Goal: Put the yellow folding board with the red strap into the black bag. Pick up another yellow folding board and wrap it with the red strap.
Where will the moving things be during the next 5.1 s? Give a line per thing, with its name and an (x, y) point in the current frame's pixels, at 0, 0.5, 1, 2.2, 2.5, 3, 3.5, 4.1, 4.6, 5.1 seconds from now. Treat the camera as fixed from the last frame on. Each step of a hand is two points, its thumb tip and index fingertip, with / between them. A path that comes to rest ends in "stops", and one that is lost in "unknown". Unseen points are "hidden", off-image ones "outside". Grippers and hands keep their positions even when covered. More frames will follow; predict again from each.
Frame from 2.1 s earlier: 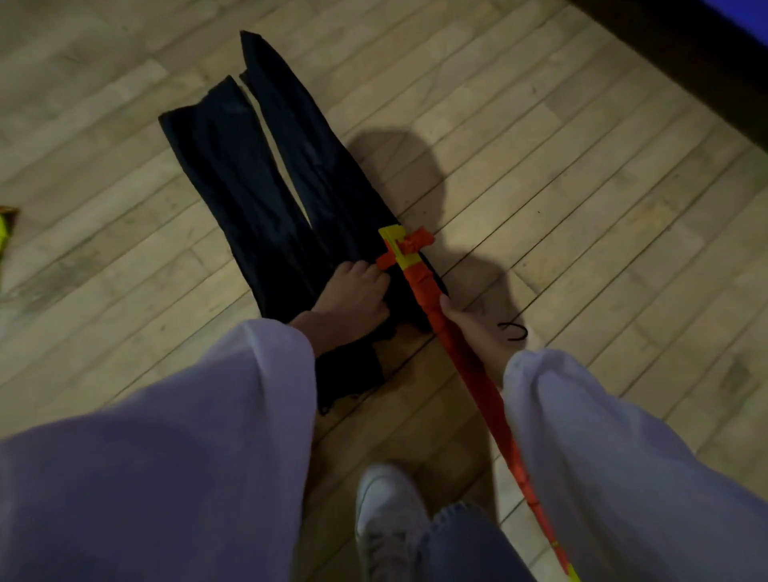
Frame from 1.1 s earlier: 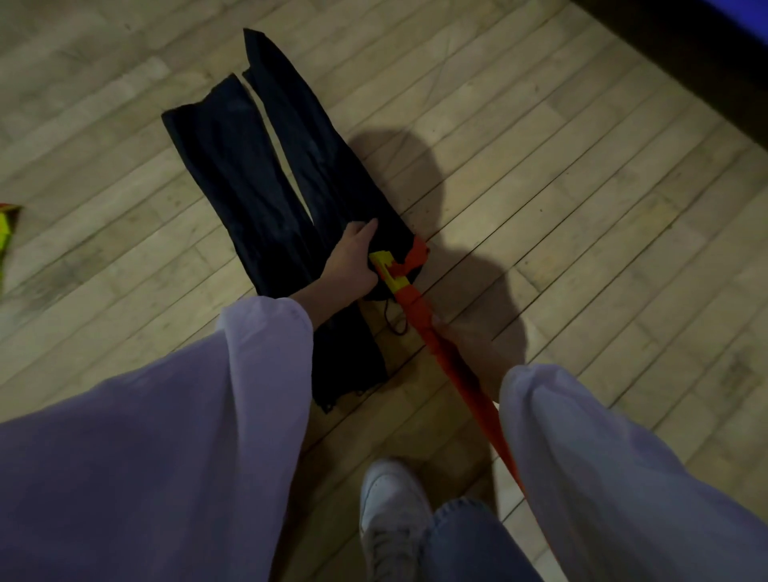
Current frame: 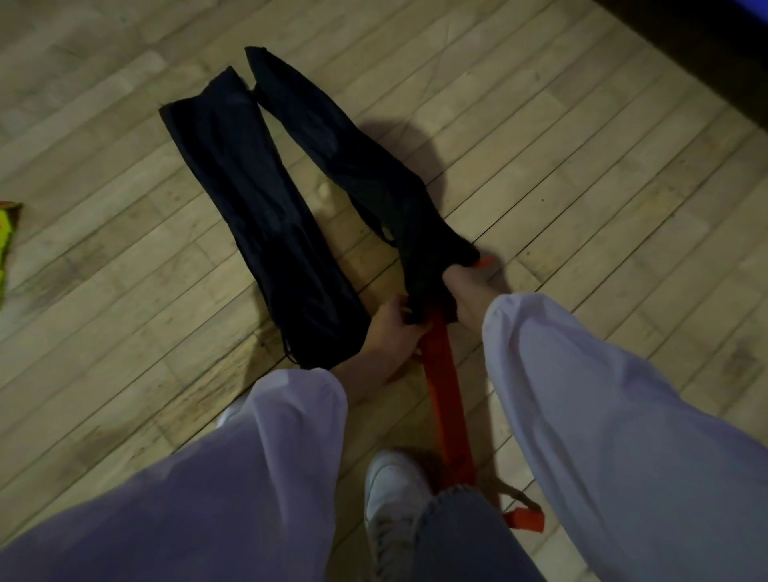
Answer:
yellow folding board with red strap: (438, 354) (398, 318) (402, 290) (386, 304) hidden hidden hidden hidden hidden hidden
black fabric bag: (366, 174) (368, 158) (348, 144) (360, 188) (365, 203) (365, 202) (354, 151) stops
yellow folding board with red strap: (6, 230) (6, 230) (6, 230) (6, 230) (6, 230) (6, 230) (6, 230) (6, 230) outside outside
left hand: (429, 314)/(418, 303) (380, 265)/(380, 264) (354, 257)/(366, 250) (382, 288)/(362, 293) (386, 307)/(380, 308) (339, 322)/(338, 330) outside outside outside outside
right hand: (442, 273)/(447, 272) (435, 321)/(432, 328) (408, 325)/(399, 318) (415, 339)/(408, 350) (419, 367)/(410, 367) (355, 326)/(363, 362) unknown

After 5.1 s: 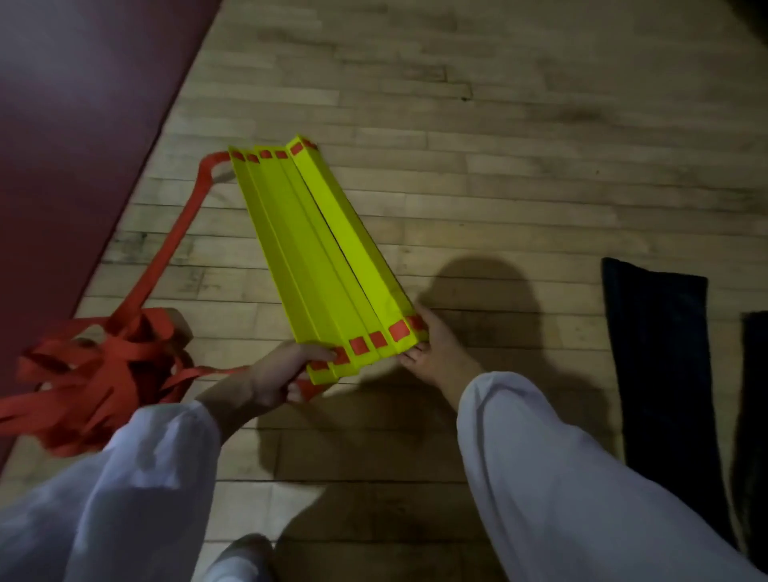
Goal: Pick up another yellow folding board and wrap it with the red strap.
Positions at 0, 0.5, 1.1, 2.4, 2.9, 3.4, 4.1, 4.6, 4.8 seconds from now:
yellow folding board with red strap: (322, 258) (316, 323) hidden outside hidden outside outside (499, 470) (506, 428)
left hand: (333, 361)/(325, 369) (286, 493)/(267, 476) unknown
right hand: (407, 305)/(403, 321) (377, 406)/(368, 404) unknown

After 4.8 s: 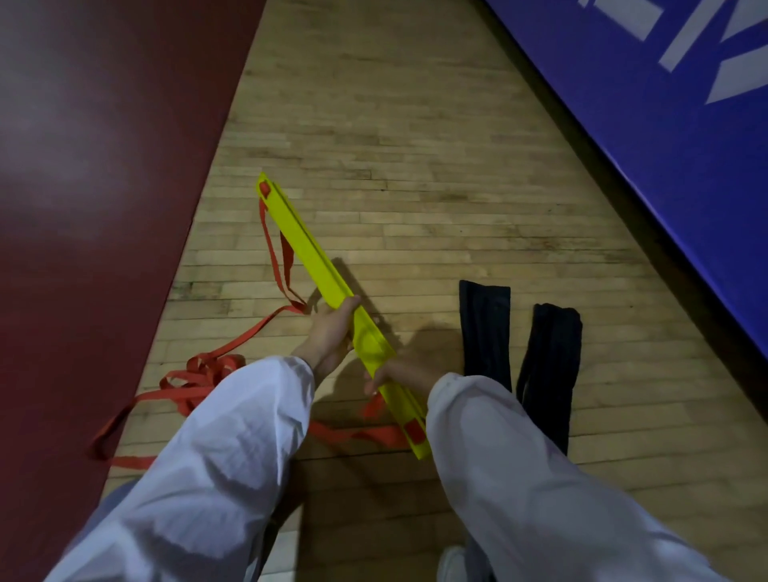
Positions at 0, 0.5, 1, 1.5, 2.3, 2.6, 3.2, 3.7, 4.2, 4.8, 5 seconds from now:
yellow folding board with red strap: (346, 312) (347, 299) (383, 308) (378, 309) (417, 293) (432, 297) (460, 308) (461, 316) (454, 309) (437, 297) (441, 298)
left hand: (363, 301)/(360, 307) (359, 285)/(350, 294) (399, 315)/(395, 321) (298, 229)/(283, 208) (370, 339)/(375, 350) (442, 393)/(435, 388) (434, 363)/(430, 383) (397, 402)/(386, 415) (419, 411)/(407, 438) (431, 370)/(403, 401) (434, 388)/(405, 403)
right hand: (361, 401)/(362, 389) (391, 394)/(389, 387) (383, 342)/(378, 344) (367, 347)/(387, 357) (394, 293)/(402, 316) (429, 252)/(417, 280) (445, 246)/(439, 276) (462, 256)/(445, 280) (460, 247)/(432, 280) (431, 256)/(430, 269) (426, 260)/(439, 266)

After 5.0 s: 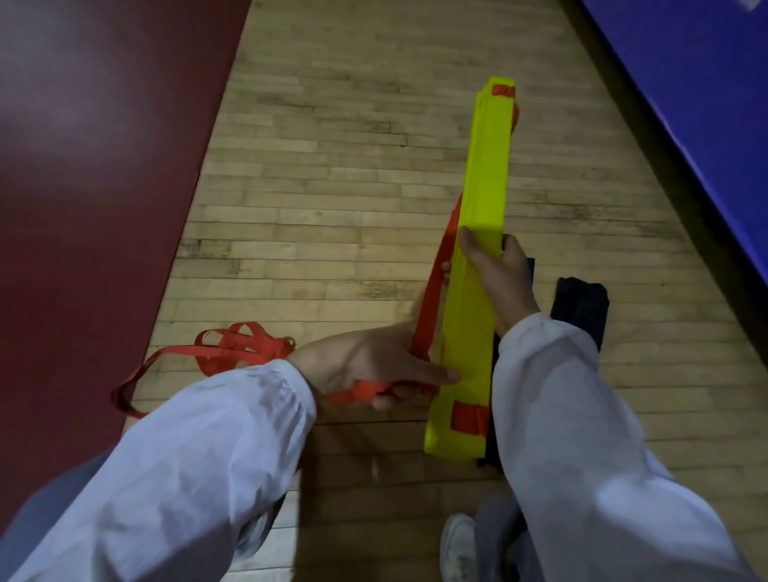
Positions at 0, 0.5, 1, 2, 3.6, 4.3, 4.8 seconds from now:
yellow folding board with red strap: (475, 274) (481, 283) (464, 261) (481, 271) (463, 250) (460, 262) (454, 267)
left hand: (462, 377)/(432, 395) (466, 395)/(443, 391) (459, 377)/(419, 391) (480, 378)/(487, 366) (485, 385)/(468, 396) (452, 403)/(448, 404) (446, 394)/(442, 417)
right hand: (458, 229)/(470, 235) (471, 231)/(456, 236) (475, 216)/(446, 254) (460, 225)/(436, 212) (474, 192)/(436, 214) (438, 228)/(418, 221) (435, 233)/(408, 226)

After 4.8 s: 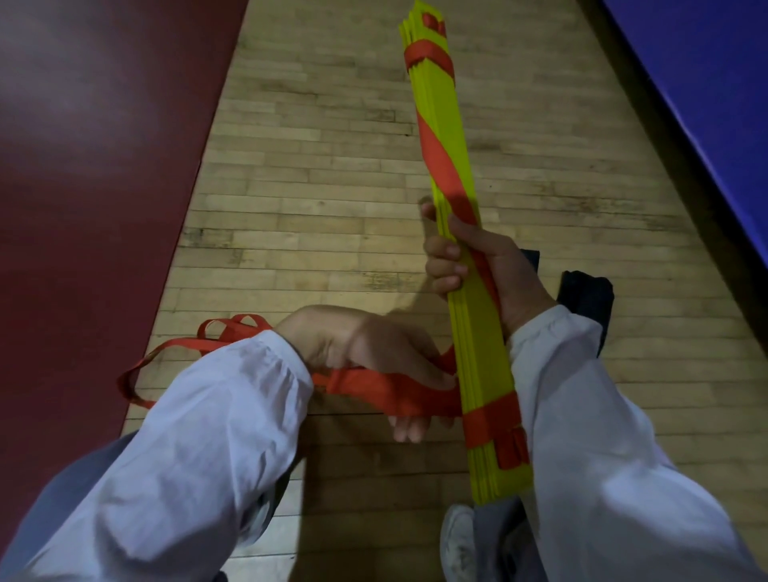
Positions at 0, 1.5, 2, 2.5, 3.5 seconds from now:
yellow folding board with red strap: (462, 258) (475, 274) (454, 262) (447, 258) (453, 270)
left hand: (452, 387)/(447, 411) (494, 365)/(449, 390) (473, 363)/(431, 392) (472, 377)/(445, 399) (474, 350)/(436, 397)
right hand: (443, 222)/(415, 215) (456, 198)/(442, 219) (420, 217)/(424, 231) (419, 213)/(424, 229) (417, 234)/(424, 244)

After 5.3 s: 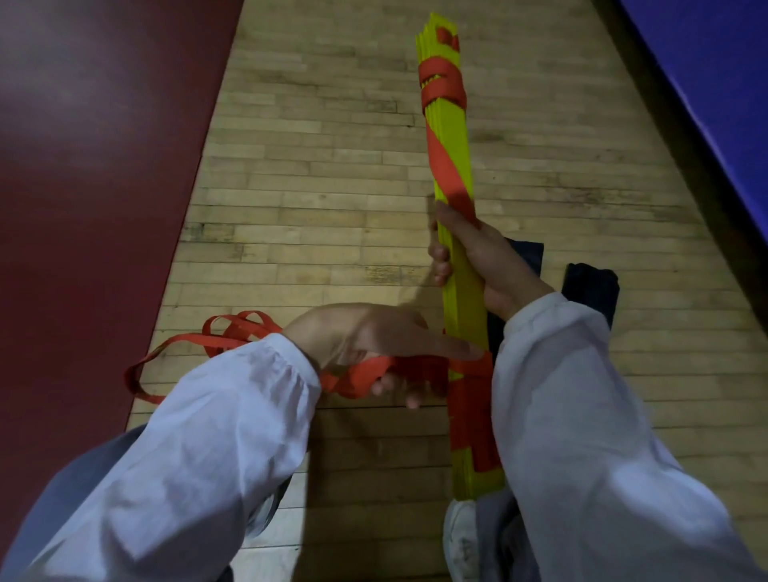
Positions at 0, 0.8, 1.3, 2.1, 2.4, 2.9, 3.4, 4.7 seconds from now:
yellow folding board with red strap: (461, 258) (479, 277) (480, 246) (465, 236) (489, 262) (469, 255) (457, 244) (466, 251)
left hand: (467, 348)/(434, 367) (474, 371)/(444, 392) (469, 350)/(442, 386) (477, 348)/(446, 379) (497, 348)/(471, 389) (475, 341)/(447, 389) (474, 351)/(434, 386) (474, 359)/(435, 384)
right hand: (429, 204)/(431, 225) (491, 173)/(438, 202) (474, 174)/(449, 211) (489, 169)/(441, 220) (495, 165)/(456, 194) (475, 176)/(449, 207) (435, 190)/(433, 224) (441, 189)/(441, 233)

